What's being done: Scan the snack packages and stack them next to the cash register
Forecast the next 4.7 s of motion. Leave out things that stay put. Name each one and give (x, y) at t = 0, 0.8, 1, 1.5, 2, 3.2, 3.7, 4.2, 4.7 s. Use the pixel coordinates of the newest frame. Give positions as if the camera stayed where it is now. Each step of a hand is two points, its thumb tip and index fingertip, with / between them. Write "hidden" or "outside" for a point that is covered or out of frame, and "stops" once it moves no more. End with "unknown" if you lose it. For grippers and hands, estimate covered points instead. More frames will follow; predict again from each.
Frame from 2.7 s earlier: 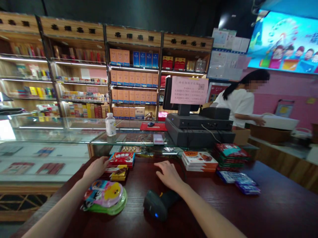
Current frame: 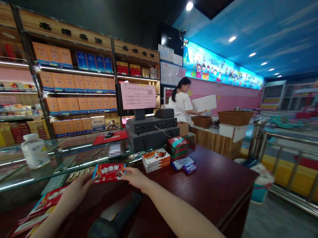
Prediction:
red snack box with blue ends: (109, 173) (116, 172) (117, 172) (118, 172) (118, 173) (119, 181) (120, 181) (105, 177) (91, 175)
black handheld barcode scanner: (114, 219) (114, 219) (114, 219) (114, 219) (114, 219) (114, 219) (114, 219) (114, 219) (113, 229)
left hand: (93, 178)/(95, 173) (102, 182)/(101, 174) (103, 186)/(101, 174) (101, 187)/(102, 174) (99, 186)/(103, 177) (105, 193)/(106, 171) (104, 194)/(109, 172) (90, 191)/(93, 171) (76, 190)/(76, 171)
right hand: (120, 179)/(118, 171) (130, 177)/(129, 164) (130, 177)/(130, 163) (134, 177)/(132, 166) (134, 172)/(132, 167) (134, 171)/(132, 172) (135, 170)/(133, 172) (132, 181)/(127, 174) (124, 233)/(110, 214)

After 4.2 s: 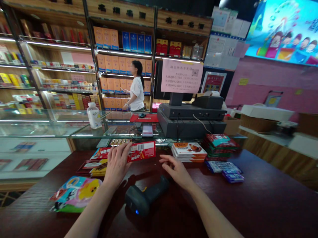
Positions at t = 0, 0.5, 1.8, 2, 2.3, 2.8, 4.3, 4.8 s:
red snack box with blue ends: (140, 151) (129, 146) (129, 148) (129, 147) (130, 147) (133, 147) (146, 154) (149, 153)
black handheld barcode scanner: (146, 196) (144, 198) (154, 165) (152, 168) (145, 187) (144, 189) (145, 187) (145, 187)
left hand: (128, 159)/(132, 143) (119, 154)/(120, 139) (120, 155)/(122, 141) (119, 156)/(122, 140) (120, 155)/(122, 140) (123, 155)/(123, 139) (132, 157)/(134, 144) (135, 156)/(135, 146)
right hand: (164, 165)/(160, 156) (154, 208)/(143, 186) (157, 176)/(154, 162) (156, 180)/(153, 164) (151, 198)/(145, 178) (151, 198)/(144, 177) (159, 165)/(159, 151) (162, 162)/(163, 149)

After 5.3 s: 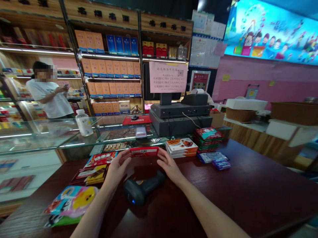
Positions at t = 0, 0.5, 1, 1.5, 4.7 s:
red snack box with blue ends: (144, 151) (145, 151) (169, 144) (182, 145) (180, 144)
left hand: (132, 157)/(131, 151) (132, 154)/(132, 153) (157, 149)/(156, 149) (173, 155)/(172, 153) unknown
right hand: (158, 160)/(158, 148) (161, 154)/(161, 152) (185, 149)/(184, 150) (198, 148)/(197, 148) (194, 154)/(190, 146)

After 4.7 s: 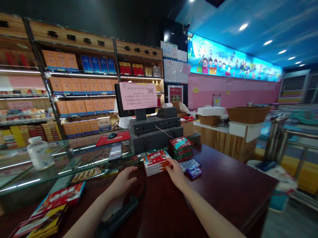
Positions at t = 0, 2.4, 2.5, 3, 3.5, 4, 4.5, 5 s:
red snack box with blue ends: (61, 198) (58, 196) (60, 196) (65, 197) (78, 191) (105, 180) (114, 175) (113, 178)
right hand: (168, 167)/(165, 159) (67, 205)/(68, 199) (66, 204)/(68, 199) (75, 202)/(77, 193) (93, 193)/(93, 187) (120, 184)/(119, 172) (131, 180)/(129, 168) (132, 178)/(130, 173)

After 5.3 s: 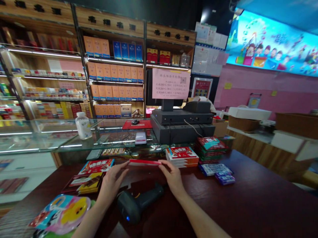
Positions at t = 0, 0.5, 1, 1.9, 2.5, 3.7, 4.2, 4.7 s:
red snack box with blue ends: (145, 163) (146, 165) (144, 169) (134, 160) (131, 159) (129, 159) (130, 158) (136, 161)
black handheld barcode scanner: (139, 203) (139, 203) (139, 203) (139, 204) (143, 186) (144, 186) (136, 199) (140, 198)
left hand: (127, 170)/(129, 163) (130, 174)/(130, 160) (130, 175)/(130, 157) (123, 171)/(119, 154) (118, 169)/(117, 154) (116, 169)/(114, 153) (118, 167)/(115, 152) (122, 169)/(123, 153)
right hand: (161, 165)/(158, 162) (162, 161)/(160, 159) (160, 163)/(157, 160) (151, 219)/(139, 191) (150, 195)/(143, 177) (148, 196)/(144, 177) (141, 213)/(136, 188) (157, 169)/(157, 155)

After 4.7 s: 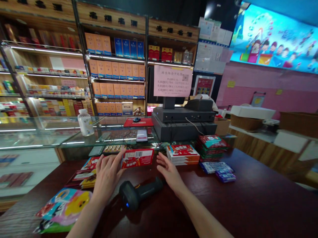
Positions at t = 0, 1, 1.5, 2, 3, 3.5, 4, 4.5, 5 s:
red snack box with blue ends: (137, 158) (142, 157) (141, 158) (146, 155) (183, 150) stops
left hand: (123, 165)/(124, 149) (127, 166)/(128, 152) (128, 160)/(126, 160) (132, 160)/(132, 156) (171, 161)/(173, 155) (176, 160)/(175, 154) (175, 160)/(176, 148) stops
right hand: (158, 166)/(158, 153) (156, 166)/(157, 152) (157, 163)/(157, 157) (161, 159)/(162, 158) (197, 158)/(195, 154) (200, 156)/(197, 151) (201, 157)/(196, 150) stops

